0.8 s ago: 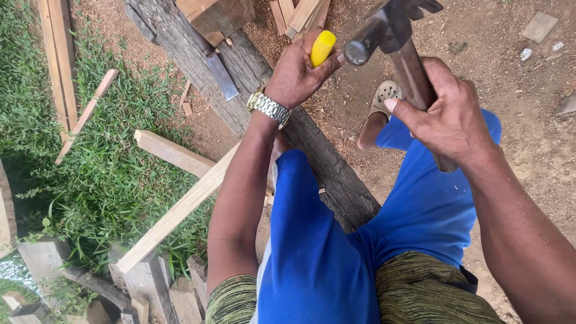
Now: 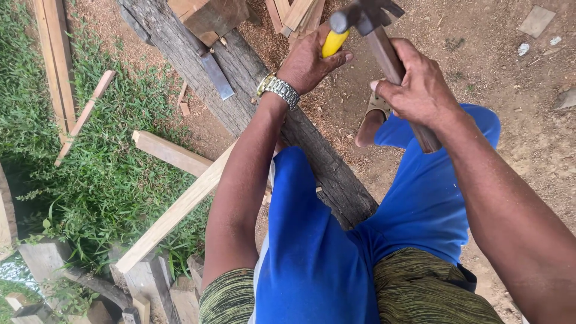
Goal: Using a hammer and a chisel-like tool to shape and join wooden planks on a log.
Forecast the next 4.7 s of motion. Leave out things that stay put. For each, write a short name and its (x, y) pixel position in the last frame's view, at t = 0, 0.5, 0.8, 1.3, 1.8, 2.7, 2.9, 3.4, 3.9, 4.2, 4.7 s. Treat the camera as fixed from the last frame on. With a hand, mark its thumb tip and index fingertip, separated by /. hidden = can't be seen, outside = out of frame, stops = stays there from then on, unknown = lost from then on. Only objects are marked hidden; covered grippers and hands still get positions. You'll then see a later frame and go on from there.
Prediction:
claw hammer with wooden handle: (389, 61) (398, 56) (376, 67) (397, 61) (379, 78) (359, 99) (375, 98) (382, 121) (487, 117) (476, 123) (477, 132)
yellow-handled chisel: (331, 47) (330, 42) (328, 55) (333, 42) (276, 72) (280, 85) (296, 81) (334, 114) (462, 97) (453, 107) (453, 114)
left hand: (353, 56)/(338, 34) (350, 57)/(336, 38) (350, 63)/(336, 46) (353, 51)/(340, 17) (305, 72)/(293, 71) (307, 71)/(295, 76) (309, 66)/(305, 75) (324, 92)/(325, 88) (216, 119)/(206, 112) (217, 155)/(204, 150) (177, 244)/(195, 242)
right hand: (374, 84)/(384, 46) (381, 79)/(389, 43) (373, 88)/(380, 51) (383, 86)/(386, 46) (361, 111)/(382, 80) (358, 121)/(368, 95) (364, 120)/(380, 93) (363, 135)/(371, 124) (459, 128)/(486, 135) (453, 135)/(479, 138) (453, 137)/(475, 141)

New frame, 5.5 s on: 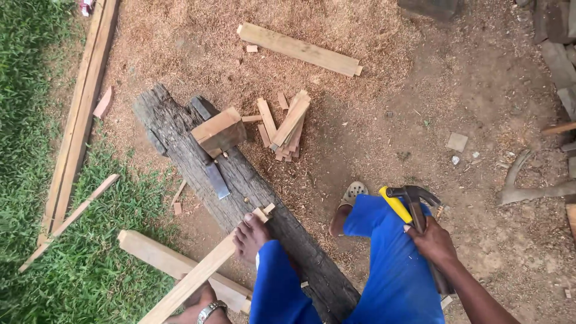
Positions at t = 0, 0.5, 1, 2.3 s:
claw hammer with wooden handle: (421, 225) (427, 210) (421, 208) (289, 191)
yellow-handled chisel: (399, 209) (404, 195) (399, 195) (253, 186)
long pale wooden plank with tenon: (198, 275) (192, 278) (203, 275) (181, 275)
left hand: (252, 219)/(249, 222) (161, 305)/(174, 275) (171, 297)/(184, 280) (263, 194)/(266, 182)
right hand: (406, 228)/(420, 223) (409, 213)/(426, 212) (405, 216)/(423, 214) (279, 208)/(285, 197)

